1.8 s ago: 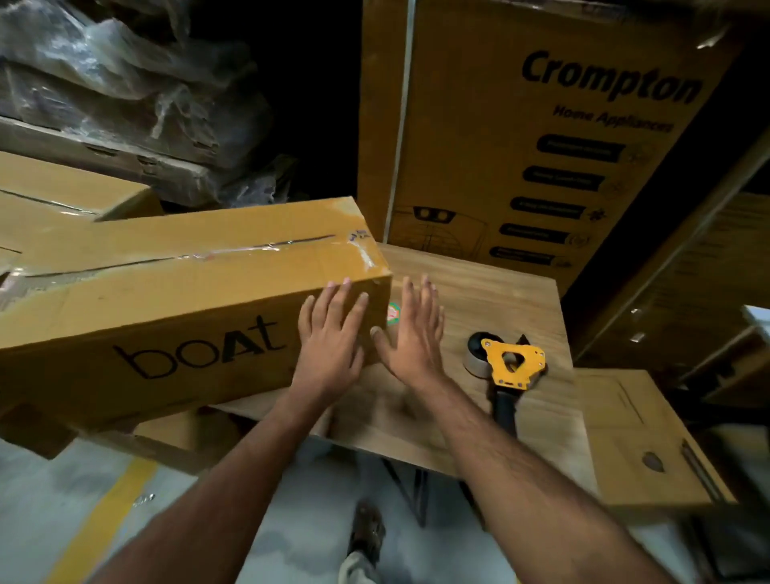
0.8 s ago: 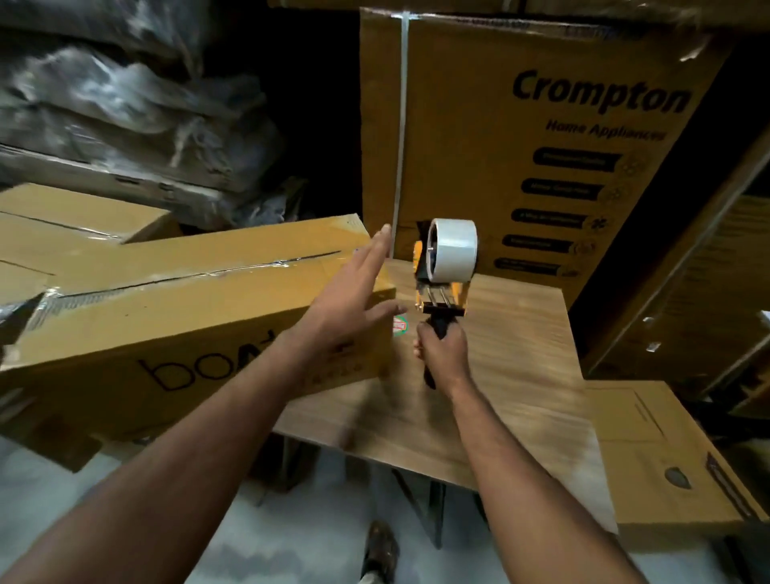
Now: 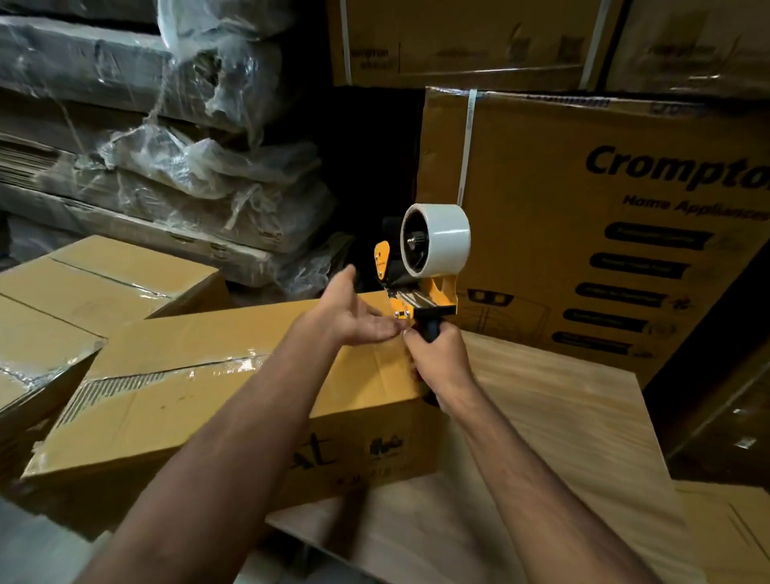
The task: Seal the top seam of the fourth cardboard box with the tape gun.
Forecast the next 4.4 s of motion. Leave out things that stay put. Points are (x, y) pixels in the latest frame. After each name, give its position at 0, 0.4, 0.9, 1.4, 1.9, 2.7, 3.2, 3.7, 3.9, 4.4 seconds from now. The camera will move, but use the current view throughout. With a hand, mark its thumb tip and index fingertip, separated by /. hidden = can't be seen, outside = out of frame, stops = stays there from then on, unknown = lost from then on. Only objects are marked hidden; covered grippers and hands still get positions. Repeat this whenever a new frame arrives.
boAt cardboard box: (229, 403) (229, 403) (229, 403) (229, 403) (274, 379) (266, 384) (264, 390) (269, 386) (263, 381) (250, 402)
yellow and black tape gun: (421, 283) (440, 271) (445, 278) (443, 291) (441, 295) (437, 294) (449, 322) (461, 348) (464, 347) (479, 397)
left hand: (364, 264)/(396, 304) (411, 269)/(409, 282) (407, 282)/(410, 288) (405, 276)/(401, 283) (420, 291)/(392, 307) (402, 291)/(397, 302) (411, 288)/(400, 299) (418, 300)/(400, 294) (421, 308)/(401, 286) (428, 337)/(439, 339)
right hand: (406, 328)/(408, 331) (429, 313)/(432, 322) (437, 313)/(439, 317) (438, 329)/(438, 335) (438, 333)/(437, 339) (436, 330)/(433, 337) (447, 367)/(446, 371) (463, 397)/(466, 399) (465, 398)/(467, 399) (476, 472)/(478, 474)

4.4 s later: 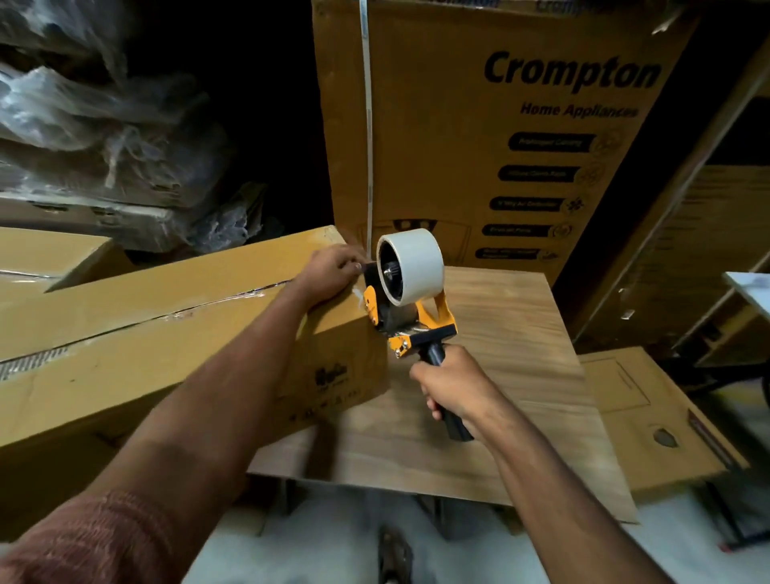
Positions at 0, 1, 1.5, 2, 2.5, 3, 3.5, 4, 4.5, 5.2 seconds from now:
boAt cardboard box: (180, 361) (161, 380) (164, 371) (186, 374) (186, 374) (170, 368) (188, 355) stops
yellow and black tape gun: (411, 311) (414, 345) (422, 348) (478, 365) (529, 391) (535, 393) stops
left hand: (357, 265)/(368, 266) (365, 329)/(375, 287) (378, 351)/(375, 284) (412, 375)/(415, 335) (446, 423)/(449, 396) (386, 305)/(372, 288) (381, 298)/(353, 275) (358, 272)/(341, 268) (349, 274)/(344, 275) (351, 275)/(339, 264)
right hand: (415, 371)/(416, 372) (422, 410)/(426, 420) (413, 420)/(412, 423) (453, 430)/(459, 422) (509, 433)/(528, 433) (418, 327)/(416, 333) (377, 255)/(367, 245) (322, 205)/(322, 201) (353, 239)/(346, 237) (324, 253)/(329, 233)

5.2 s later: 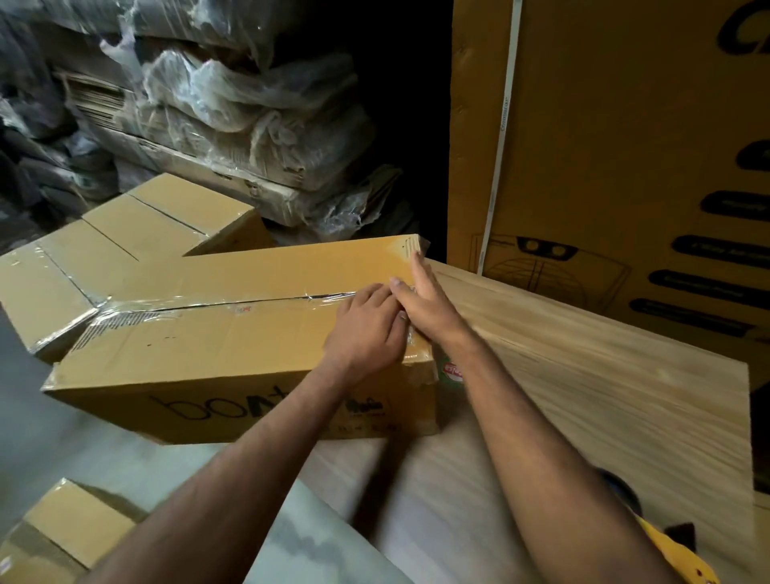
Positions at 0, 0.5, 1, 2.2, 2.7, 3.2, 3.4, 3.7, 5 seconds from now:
boAt cardboard box: (247, 340) (246, 335) (250, 330) (249, 329) (252, 326) (253, 324) (252, 324) (254, 326) (303, 339)
left hand: (403, 312)/(404, 290) (397, 303)/(402, 283) (387, 300)/(397, 281) (391, 296)/(391, 270) (391, 297)/(393, 269) (392, 293)/(393, 270) (389, 294)/(393, 268) (389, 297)/(393, 272) (317, 431)/(332, 375)
right hand: (388, 275)/(409, 249) (399, 232)/(412, 224) (401, 347)/(402, 312) (419, 285)/(409, 270) (413, 212)/(422, 200) (418, 267)/(421, 273) (414, 334)/(426, 312) (416, 357)/(430, 303) (344, 322)/(362, 294)

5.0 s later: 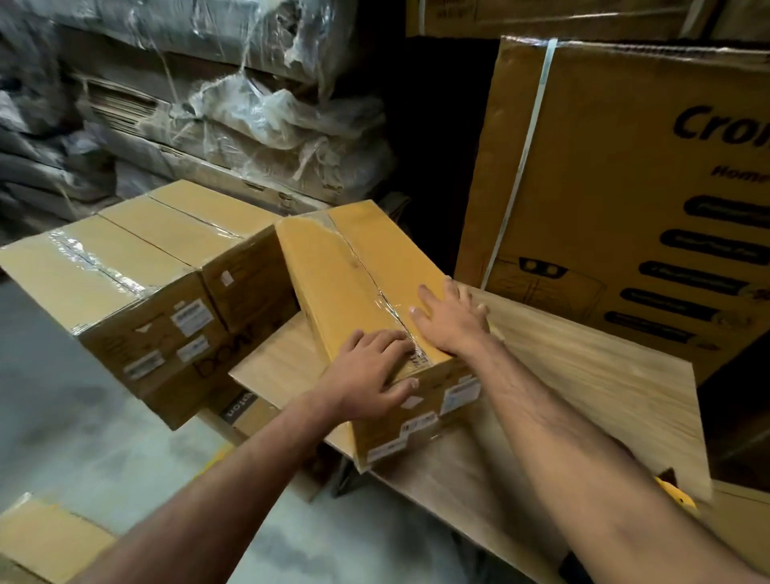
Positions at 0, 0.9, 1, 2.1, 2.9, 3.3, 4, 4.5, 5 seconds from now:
boAt cardboard box: (379, 319) (365, 330) (360, 325) (335, 311) stops
yellow and black tape gun: (671, 492) (671, 492) (671, 492) (633, 493) (495, 316) (479, 294) (528, 270) (537, 256) (543, 250)
left hand: (414, 383)/(412, 345) (270, 345)/(285, 303) (267, 343)/(272, 297) (483, 443)/(493, 425) (478, 330)/(483, 232) (496, 295)/(462, 195) (495, 254)/(503, 265) (488, 256)/(493, 261) (488, 225)/(488, 228)
right hand: (415, 306)/(421, 287) (406, 345)/(429, 308) (413, 353)/(437, 308) (585, 529)/(574, 526) (470, 361)/(475, 356) (452, 339)/(451, 341) (512, 315)/(511, 323) (527, 293)/(522, 299) (532, 282)/(534, 288)

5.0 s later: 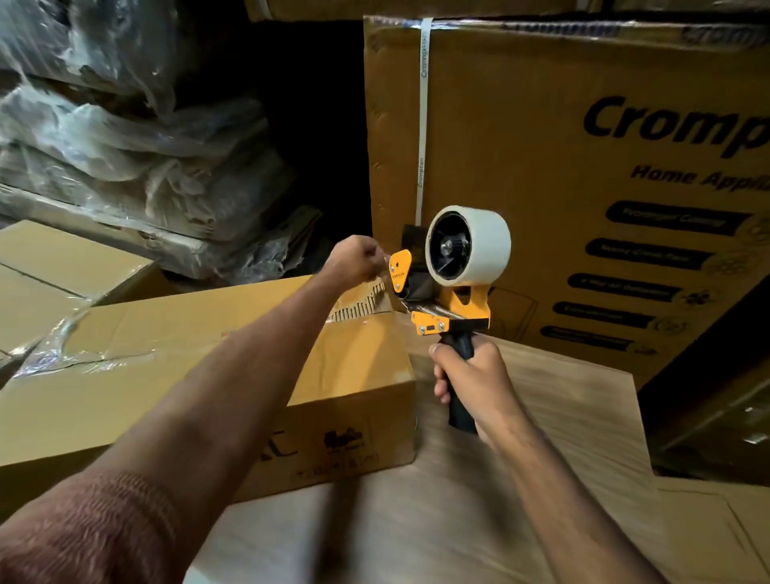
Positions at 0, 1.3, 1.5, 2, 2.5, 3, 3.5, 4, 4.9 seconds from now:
boAt cardboard box: (211, 391) (229, 386) (222, 385) (212, 386) (197, 400) (184, 417) (172, 421) (171, 415) (254, 416)
yellow and black tape gun: (448, 295) (417, 319) (418, 320) (439, 372) (458, 419) (460, 418) (448, 460) (442, 453) (572, 551)
left hand: (384, 262)/(383, 269) (378, 264)/(370, 273) (384, 260)/(371, 269) (395, 277)/(374, 272) (403, 309)/(385, 280) (399, 398)/(408, 350) (389, 399)/(411, 359) (395, 420)/(411, 354) outside/(496, 535)
right hand: (433, 347)/(436, 357) (416, 378)/(416, 383) (416, 377)/(415, 383) (435, 448)/(437, 452) (450, 495)/(456, 510) (446, 500)/(455, 519) (436, 546)/(438, 552) (408, 526)/(411, 550) outside

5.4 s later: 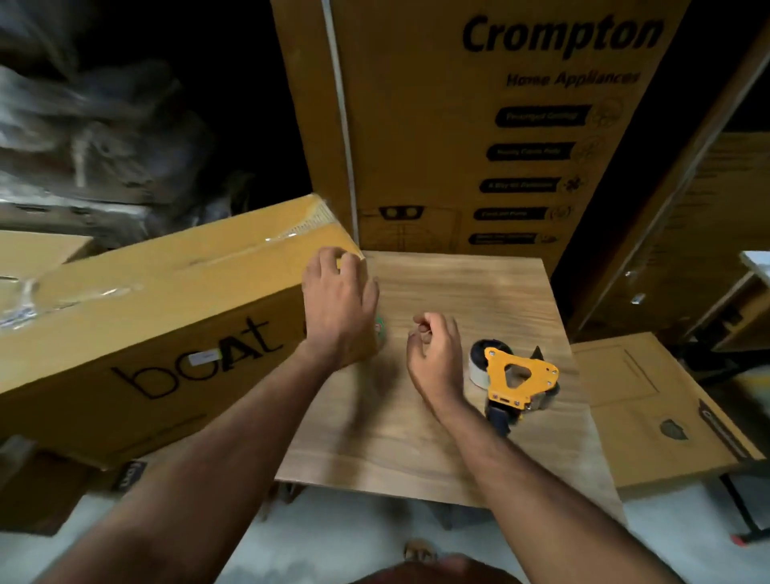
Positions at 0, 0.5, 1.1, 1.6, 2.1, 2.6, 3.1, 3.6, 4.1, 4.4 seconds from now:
boAt cardboard box: (180, 325) (182, 318) (193, 319) (196, 322) (199, 318) (203, 317) (198, 315) (187, 310) (185, 315) (182, 316)
left hand: (372, 276)/(351, 266) (362, 283)/(341, 232) (359, 247)/(336, 227) (348, 250)/(327, 229) (341, 253)/(333, 240) (376, 272)/(350, 248) (368, 297)/(350, 245) (343, 281)/(330, 245) (335, 265)/(321, 242) (336, 265)/(322, 242)
right hand: (417, 337)/(415, 321) (384, 260)/(377, 249) (334, 193)/(328, 192) (343, 213)/(326, 236) (359, 210)/(347, 219) (376, 244)/(347, 248) (376, 259)/(359, 253) (352, 291)/(347, 272) (339, 248)/(334, 240) (319, 214)/(320, 208)

